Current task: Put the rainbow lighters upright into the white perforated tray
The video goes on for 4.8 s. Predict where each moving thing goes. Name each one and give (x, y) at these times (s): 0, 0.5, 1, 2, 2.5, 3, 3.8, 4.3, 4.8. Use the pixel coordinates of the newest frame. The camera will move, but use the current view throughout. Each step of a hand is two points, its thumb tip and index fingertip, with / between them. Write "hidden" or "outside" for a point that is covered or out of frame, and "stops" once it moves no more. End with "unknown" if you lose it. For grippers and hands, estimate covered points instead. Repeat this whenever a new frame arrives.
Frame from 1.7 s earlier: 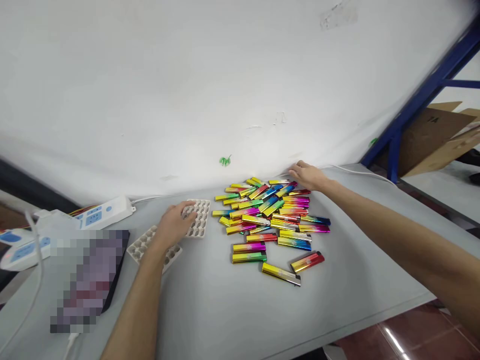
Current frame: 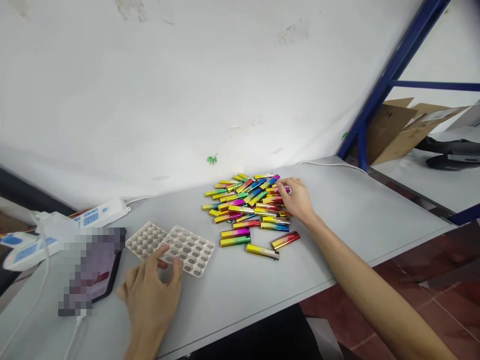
white perforated tray: (187, 250) (190, 255) (191, 255) (184, 223) (185, 222) (186, 223) (191, 222) (189, 223) (187, 225)
second white perforated tray: (149, 242) (149, 242) (149, 242) (153, 213) (155, 213) (157, 208) stops
left hand: (176, 256)/(167, 247) (179, 261)/(175, 255) (174, 261)/(172, 256) (175, 233)/(164, 216) (175, 231)/(170, 222) (176, 230)/(173, 228) (181, 235)/(176, 227) (178, 238)/(174, 230) (181, 238)/(177, 217)

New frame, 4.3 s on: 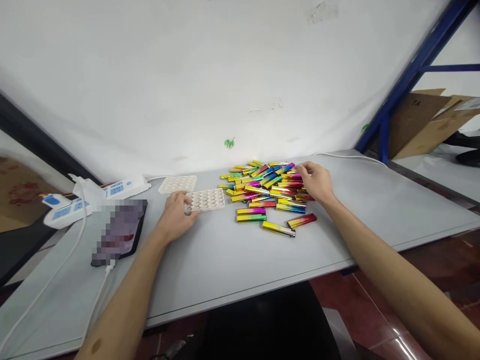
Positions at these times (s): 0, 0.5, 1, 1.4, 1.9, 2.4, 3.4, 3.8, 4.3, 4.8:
silver and gold lighter: (278, 229) (278, 229) (278, 229) (278, 229) (278, 229) (278, 229) (278, 229) (278, 229) (281, 231) (270, 224)
left hand: (195, 213)/(191, 205) (198, 213)/(194, 193) (206, 203)/(198, 192) (206, 203)/(201, 193) (206, 203)/(202, 194) unknown
right hand: (299, 167)/(294, 171) (301, 167)/(298, 170) (294, 169)/(297, 162) (291, 168)/(303, 152) (289, 170)/(303, 150) (289, 170)/(302, 151) (288, 171)/(302, 151) (285, 173)/(289, 164) (268, 227)/(278, 222) (266, 226)/(269, 223)

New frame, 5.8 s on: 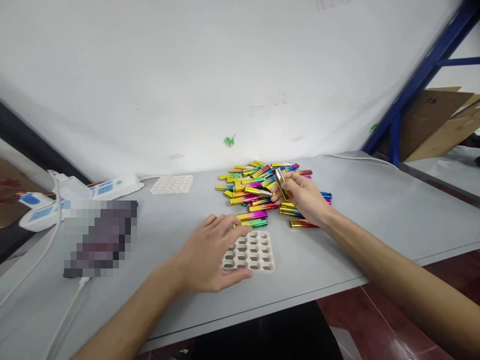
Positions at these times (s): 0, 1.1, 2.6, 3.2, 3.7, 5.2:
silver and gold lighter: (282, 184) (290, 183) (272, 191) (221, 225) (220, 230) (220, 230)
green and gold lighter: (253, 223) (253, 223) (253, 223) (250, 223) (247, 224) (247, 209)
left hand: (251, 274)/(252, 232) (252, 271)/(252, 229) (231, 285)/(226, 234) (233, 278)/(222, 241) (230, 274)/(218, 244) (224, 277)/(213, 247)
right hand: (279, 185)/(279, 182) (291, 166)/(289, 186) (271, 182)/(268, 190) (221, 229)/(225, 218) (240, 217)/(246, 223) (252, 215)/(255, 209)

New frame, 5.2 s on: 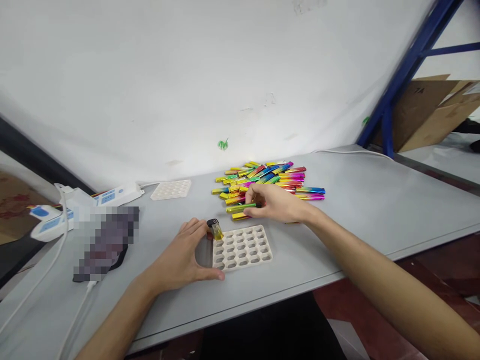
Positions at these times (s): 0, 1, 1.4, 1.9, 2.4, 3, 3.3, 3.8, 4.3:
green and gold lighter: (241, 208) (255, 186) (265, 186) (264, 186) (247, 197) (231, 221) (227, 225) stops
magenta and gold lighter: (245, 214) (245, 214) (245, 214) (245, 214) (245, 214) (245, 214) (245, 214) (248, 213) (253, 193)
right hand: (246, 213)/(248, 207) (247, 180)/(251, 183) (261, 171)/(269, 191) (258, 172)/(267, 192) (243, 186)/(244, 199) (227, 226)/(228, 215) (230, 225)/(234, 223) (251, 216)/(249, 214) (247, 185)/(253, 189)

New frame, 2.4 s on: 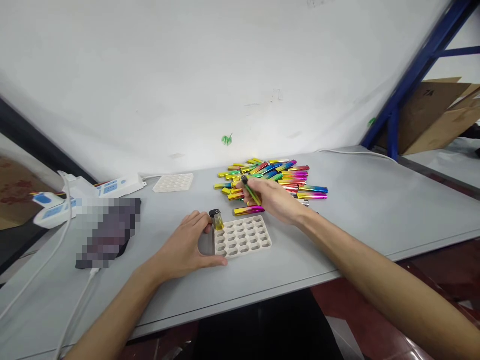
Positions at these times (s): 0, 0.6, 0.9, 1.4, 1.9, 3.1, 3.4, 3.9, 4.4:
green and gold lighter: (251, 192) (233, 215) (229, 220) stops
magenta and gold lighter: (249, 210) (249, 210) (249, 210) (250, 209) (257, 189) (264, 190) (256, 189) (237, 212) (238, 215)
right hand: (247, 182)/(247, 194) (229, 221)/(231, 210) (232, 219)/(236, 218) (253, 212)/(251, 210) (252, 181)/(257, 185) (258, 175)/(266, 195) (253, 176)/(249, 192) (235, 212)/(242, 207) (251, 188)/(258, 201)

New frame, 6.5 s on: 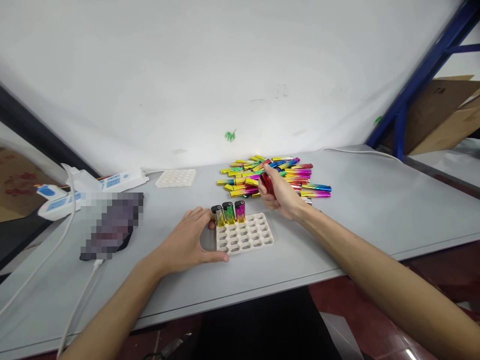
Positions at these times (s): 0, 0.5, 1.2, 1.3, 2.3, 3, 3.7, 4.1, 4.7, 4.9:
red and gold lighter: (267, 184) (262, 186) (249, 204) stops
magenta and gold lighter: (244, 192) (244, 192) (244, 192) (244, 192) (248, 191) (261, 183) (268, 186) (268, 186) (257, 188) (257, 195)
left hand: (228, 261)/(213, 233) (229, 260)/(213, 233) (228, 258)/(213, 233) (228, 259)/(213, 233) (226, 256)/(213, 232) (224, 256)/(213, 232) (229, 258)/(212, 232) (228, 258)/(213, 232) (227, 252)/(210, 231) (227, 251)/(209, 231)
right hand: (262, 166)/(268, 190) (260, 170)/(258, 192) (247, 204)/(253, 200) (248, 205)/(254, 200) (257, 193)/(254, 188) (257, 179)/(261, 180) (262, 169)/(268, 194) (262, 168)/(268, 193) (253, 180)/(252, 185) (252, 188)/(256, 191)

